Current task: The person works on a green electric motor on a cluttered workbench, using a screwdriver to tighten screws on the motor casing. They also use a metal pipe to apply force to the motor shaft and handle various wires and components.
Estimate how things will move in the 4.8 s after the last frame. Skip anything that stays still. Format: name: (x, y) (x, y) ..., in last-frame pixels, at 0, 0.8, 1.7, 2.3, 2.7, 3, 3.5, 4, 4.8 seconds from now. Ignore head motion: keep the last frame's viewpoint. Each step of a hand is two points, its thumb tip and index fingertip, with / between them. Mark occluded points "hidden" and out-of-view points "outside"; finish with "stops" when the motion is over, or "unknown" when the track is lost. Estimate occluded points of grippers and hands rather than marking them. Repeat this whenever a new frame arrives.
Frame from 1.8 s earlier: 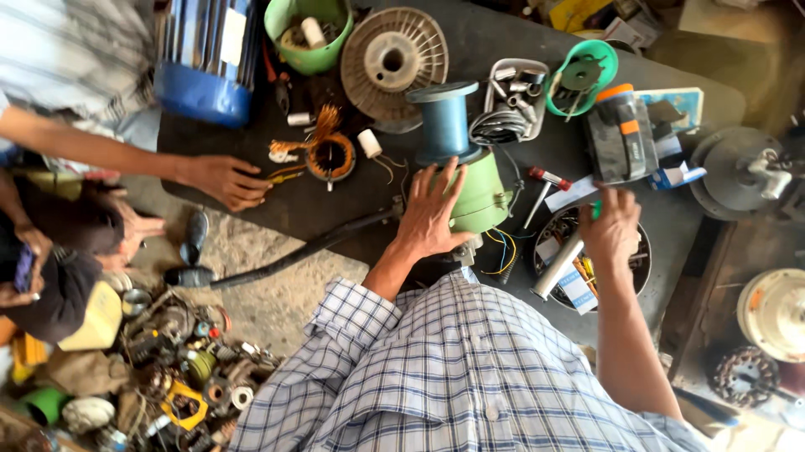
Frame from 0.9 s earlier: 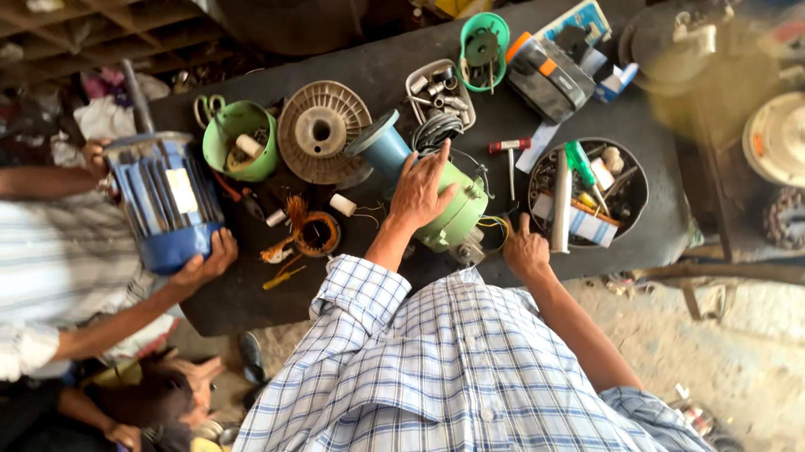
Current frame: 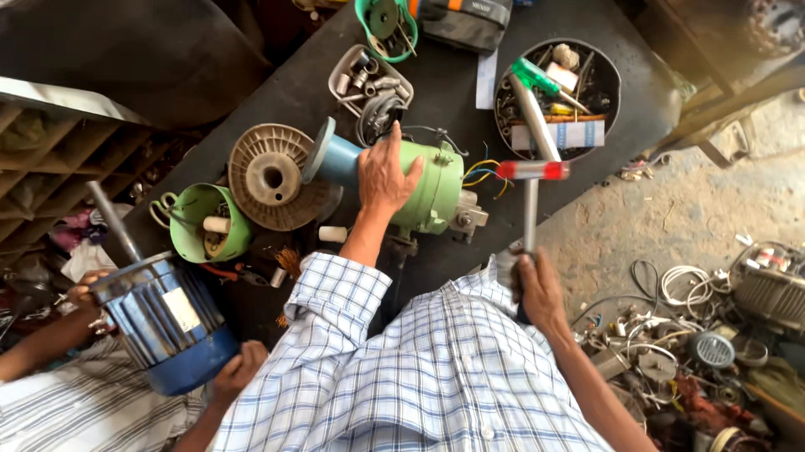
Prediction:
green electric motor with blue pulley: (419, 185) (423, 193) (424, 189) (444, 182) (449, 168) (454, 171) (460, 172) (461, 170) (469, 175)
red-headed mallet: (531, 207) (572, 228) (562, 114) (575, 103) (602, 102) stops
left hand: (422, 158)/(395, 120) (420, 160)/(390, 118) (430, 261)/(385, 231) (454, 228)/(395, 201) (460, 222)/(395, 205) (461, 218)/(399, 194) (464, 222)/(400, 194) (464, 223)/(401, 191) (485, 232)/(413, 208)
right hand: (525, 256)/(517, 258) (521, 262)/(507, 268) (577, 169)/(589, 143) (546, 144)/(539, 131) (510, 125)/(491, 112) (496, 124)/(480, 128) (484, 128)/(473, 135) (480, 123)/(472, 142) (483, 118)/(483, 134)

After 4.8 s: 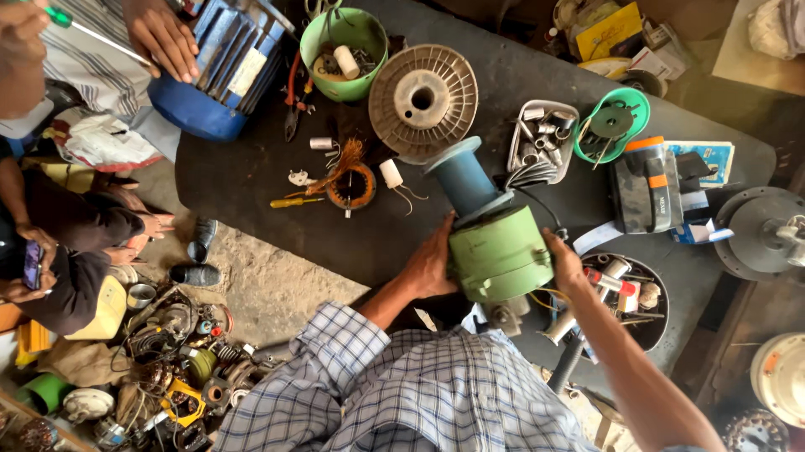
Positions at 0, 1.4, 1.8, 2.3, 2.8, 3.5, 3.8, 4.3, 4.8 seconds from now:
green electric motor with blue pulley: (497, 246) (484, 257) (477, 253) (481, 249) (486, 234) (496, 229) (490, 247) (457, 219) (452, 224)
left hand: (456, 288)/(448, 214) (437, 292)/(441, 244) (431, 286)/(437, 241) (441, 293)/(433, 232) (425, 254)/(441, 203) (421, 245)/(448, 204) (432, 265)/(447, 196) (408, 188)/(448, 155) (439, 169)/(467, 149)
right hand: (551, 231)/(534, 235) (504, 216)/(504, 233) (501, 200)/(503, 237) (518, 202)/(516, 241) (533, 208)/(515, 254) (559, 217)/(538, 239) (587, 283)/(578, 283) (573, 329)/(596, 320) (561, 317)/(590, 305)

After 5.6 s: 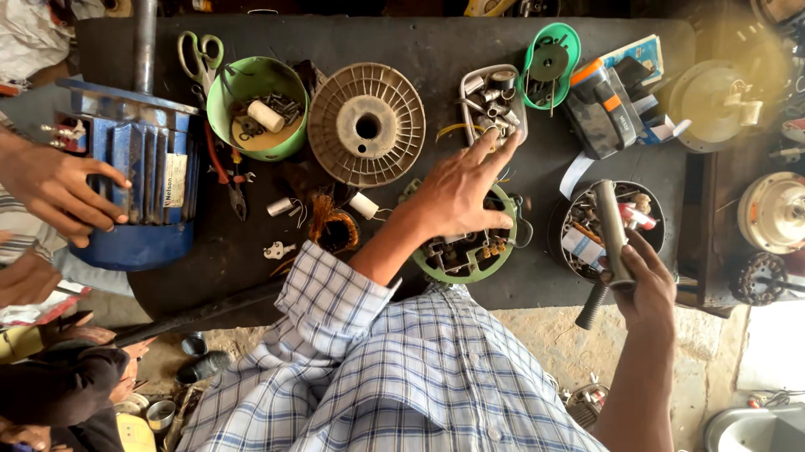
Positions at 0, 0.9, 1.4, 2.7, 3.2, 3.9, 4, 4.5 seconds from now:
green electric motor with blue pulley: (463, 239) (452, 211) (438, 200) (451, 197) (438, 201) (452, 204) stops
metal pipe: (613, 234) (594, 164) (490, 130) (521, 131) (471, 128) (605, 163) (575, 158) (535, 161)
left hand: (504, 227)/(509, 135) (486, 254)/(499, 225) (492, 249)/(493, 226) (497, 252)/(496, 219) (497, 253)/(499, 233) (478, 225)/(496, 197) (473, 231)/(485, 202) (480, 265)/(494, 219)
right hand: (629, 248)/(627, 229) (532, 180)/(582, 148) (472, 170)/(489, 130) (504, 151)/(523, 116) (461, 167)/(469, 142) (559, 184)/(603, 159) (532, 183)/(556, 158) (496, 184)/(506, 166)

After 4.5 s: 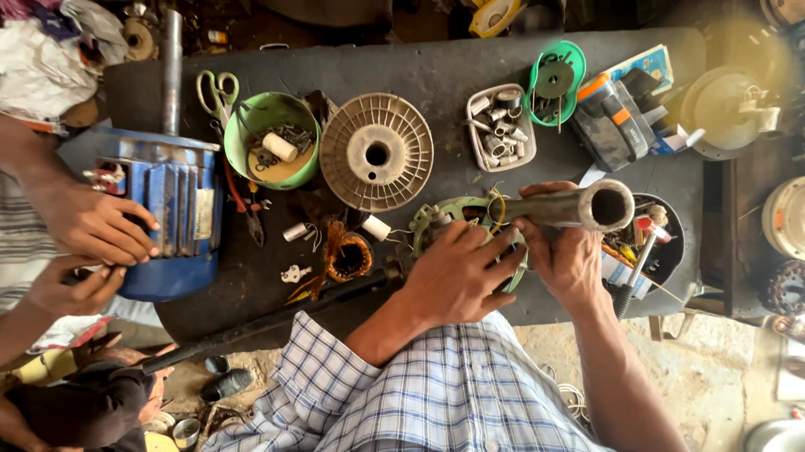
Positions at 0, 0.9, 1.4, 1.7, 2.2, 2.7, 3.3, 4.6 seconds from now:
green electric motor with blue pulley: (468, 236) (467, 234) (462, 235) (466, 237) (468, 233) (464, 239) (459, 245) (446, 291)
metal pipe: (563, 208) (557, 201) (567, 196) (557, 194) (599, 195) (540, 194) (508, 198) (530, 387)
left hand: (504, 299)/(516, 252) (506, 272)/(500, 269) (499, 271)/(494, 268) (504, 271)/(495, 269) (503, 269)/(495, 267) (518, 287)/(507, 281) (523, 294)/(508, 288) (485, 258)/(470, 257)
right hand: (518, 218)/(528, 200) (516, 212)/(533, 191) (533, 209)/(541, 190) (512, 204)/(532, 179) (545, 200)/(571, 172) (501, 205)/(524, 165) (482, 212)/(485, 184) (480, 367)/(511, 357)

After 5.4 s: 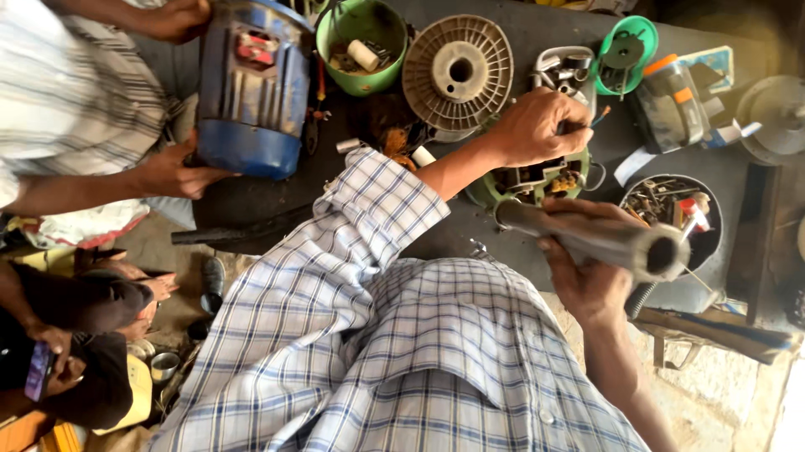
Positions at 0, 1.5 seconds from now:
right hand: (540, 235)/(557, 215) (568, 228)/(593, 210)

